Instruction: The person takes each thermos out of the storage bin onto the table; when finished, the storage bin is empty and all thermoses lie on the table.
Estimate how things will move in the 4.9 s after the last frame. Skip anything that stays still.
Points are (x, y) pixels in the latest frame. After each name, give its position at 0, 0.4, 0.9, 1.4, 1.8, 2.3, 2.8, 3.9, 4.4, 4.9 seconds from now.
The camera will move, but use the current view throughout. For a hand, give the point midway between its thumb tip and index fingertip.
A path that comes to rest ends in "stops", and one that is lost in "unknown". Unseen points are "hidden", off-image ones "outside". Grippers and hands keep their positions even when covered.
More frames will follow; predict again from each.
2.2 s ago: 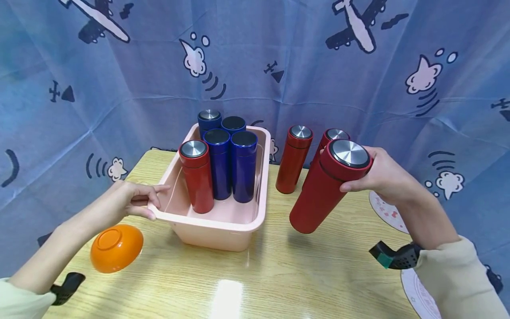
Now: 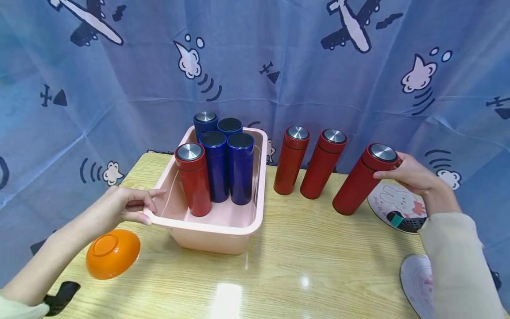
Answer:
red thermos with silver lid: (363, 180) (359, 174) (354, 169) stops
right hand: (380, 166) (375, 160) (370, 154) (371, 156) (372, 157) (386, 159) (388, 167) (351, 183) (323, 181) (294, 173)

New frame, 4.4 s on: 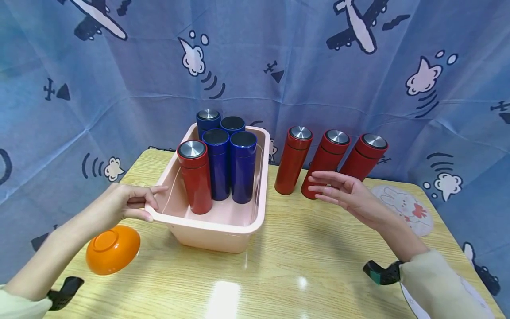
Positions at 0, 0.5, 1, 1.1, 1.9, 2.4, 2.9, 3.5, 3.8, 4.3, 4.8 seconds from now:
glossy blue thermos: (242, 167) (242, 167) (242, 167) (242, 167) (242, 167) (242, 167) (243, 170) (242, 176) (242, 179) (241, 176) (241, 170)
right hand: (326, 182) (296, 173) (281, 156) (279, 152) (266, 146) (259, 143) (257, 147) (252, 158) (248, 163) (250, 156) (250, 151)

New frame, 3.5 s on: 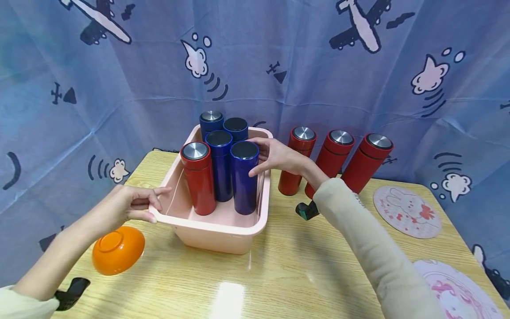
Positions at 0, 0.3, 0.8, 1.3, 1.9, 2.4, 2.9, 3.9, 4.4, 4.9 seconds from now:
glossy blue thermos: (245, 177) (244, 180) (244, 177) (243, 171) (246, 167) (249, 155) (257, 142) (305, 146) (329, 154) (338, 166)
right hand: (255, 159) (251, 164) (253, 157) (253, 152) (254, 146) (257, 129) (267, 107) (323, 117) (351, 130) (361, 147)

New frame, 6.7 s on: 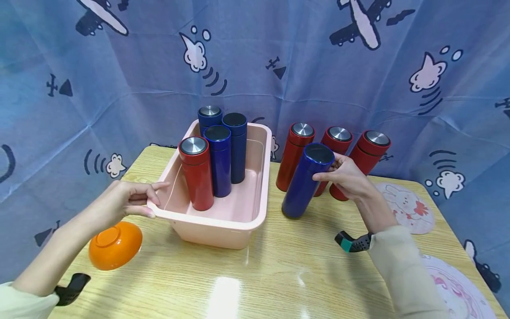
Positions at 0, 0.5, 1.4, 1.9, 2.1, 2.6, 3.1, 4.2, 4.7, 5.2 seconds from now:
glossy blue thermos: (305, 181) (299, 179) (295, 182) (294, 183) (293, 183) (295, 169) stops
right hand: (321, 168) (312, 166) (308, 170) (309, 171) (308, 171) (325, 167) (344, 175) (298, 172) (246, 143) (211, 127)

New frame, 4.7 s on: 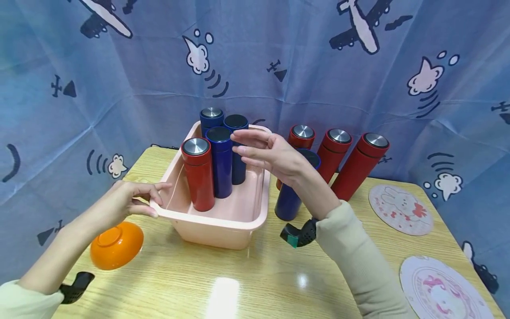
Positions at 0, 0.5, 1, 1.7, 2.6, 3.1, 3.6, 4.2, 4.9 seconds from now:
right hand: (248, 144) (213, 128) (209, 137) (207, 141) (212, 144) (226, 160) (220, 166) (216, 161) (209, 158)

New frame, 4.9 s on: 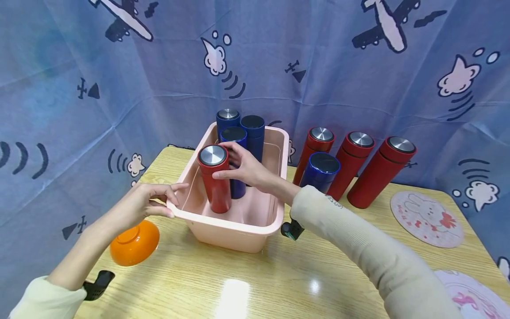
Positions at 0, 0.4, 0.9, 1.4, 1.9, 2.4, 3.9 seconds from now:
glossy red thermos with silver lid: (217, 180) (220, 182) (220, 187) (225, 188) (230, 192) (230, 193) (252, 157)
right hand: (225, 160) (226, 162) (228, 167) (231, 170) (237, 174) (236, 174) (261, 128)

